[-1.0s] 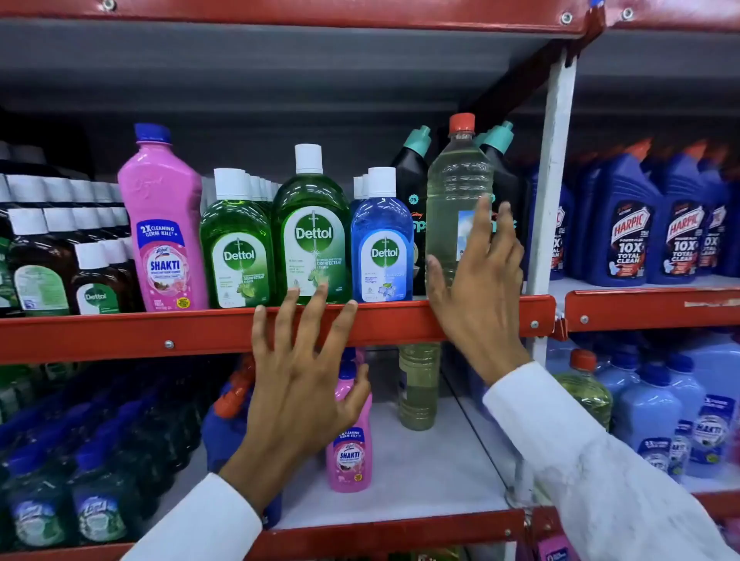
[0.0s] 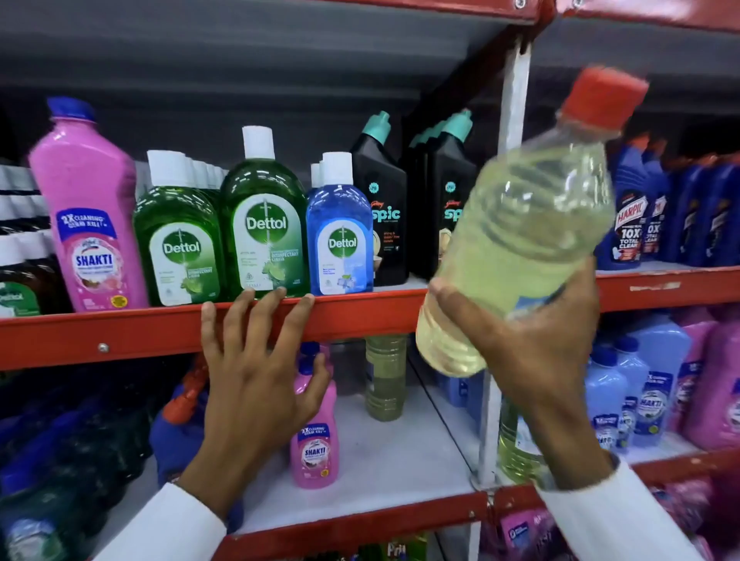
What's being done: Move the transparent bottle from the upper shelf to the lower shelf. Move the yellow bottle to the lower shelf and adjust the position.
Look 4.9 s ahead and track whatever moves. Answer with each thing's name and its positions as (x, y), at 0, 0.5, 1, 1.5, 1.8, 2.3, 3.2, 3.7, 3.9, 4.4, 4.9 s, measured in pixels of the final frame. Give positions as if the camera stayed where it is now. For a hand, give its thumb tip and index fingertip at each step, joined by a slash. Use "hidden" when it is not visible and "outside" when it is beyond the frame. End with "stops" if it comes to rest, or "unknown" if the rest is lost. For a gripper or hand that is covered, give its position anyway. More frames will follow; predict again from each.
transparent pale bottle with red cap: (520, 231) (439, 404) (398, 388) (396, 392) (390, 381) stops
yellow bottle with red cap: (518, 442) (518, 442) (518, 442) (518, 442) (518, 442) (550, 407) (490, 417) (413, 417) (410, 415) (408, 418) (407, 421)
left hand: (317, 353)/(298, 298) (315, 349)/(298, 297) (306, 346)/(297, 296) (314, 351)/(297, 297) (364, 365)/(347, 299) (393, 364)/(383, 303) (323, 350)/(308, 293) (309, 357)/(305, 293) (310, 360)/(305, 294) (199, 372)/(169, 311) (131, 383)/(103, 323)
right hand: (437, 282)/(525, 226) (399, 435)/(449, 389) (368, 404)/(410, 372) (372, 410)/(412, 372) (457, 437)/(477, 406) (502, 430)/(556, 405) (428, 441)/(488, 400) (379, 432)/(430, 400) (376, 434)/(428, 402) (301, 390)/(397, 318) (76, 263)/(128, 166)

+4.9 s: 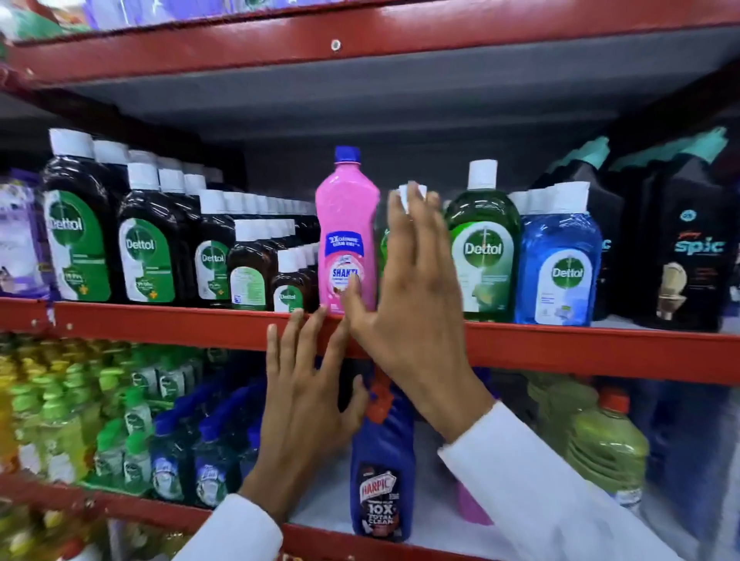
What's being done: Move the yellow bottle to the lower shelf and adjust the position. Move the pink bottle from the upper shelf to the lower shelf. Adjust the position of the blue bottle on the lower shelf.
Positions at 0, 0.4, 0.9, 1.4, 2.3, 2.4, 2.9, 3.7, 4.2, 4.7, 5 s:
pink Shakti bottle with blue cap: (347, 231) (333, 233) (327, 179) (506, 395) (483, 471) stops
left hand: (357, 377)/(342, 323) (356, 375)/(345, 323) (338, 374)/(338, 320) (351, 363)/(336, 313) (354, 370)/(335, 313) (354, 371)/(335, 313) (357, 505)/(337, 461) (368, 519)/(359, 479) (449, 538)/(440, 521) (475, 533)/(464, 501) (476, 537)/(465, 505)
right hand: (356, 274)/(405, 198) (314, 219)/(363, 144) (289, 155)/(367, 40) (460, 370)/(529, 275) (458, 456)/(505, 405) (456, 455)/(508, 404) (419, 513)/(418, 470) (411, 522)/(406, 496) outside/(525, 538) (517, 549)/(501, 515) (517, 545)/(504, 515)

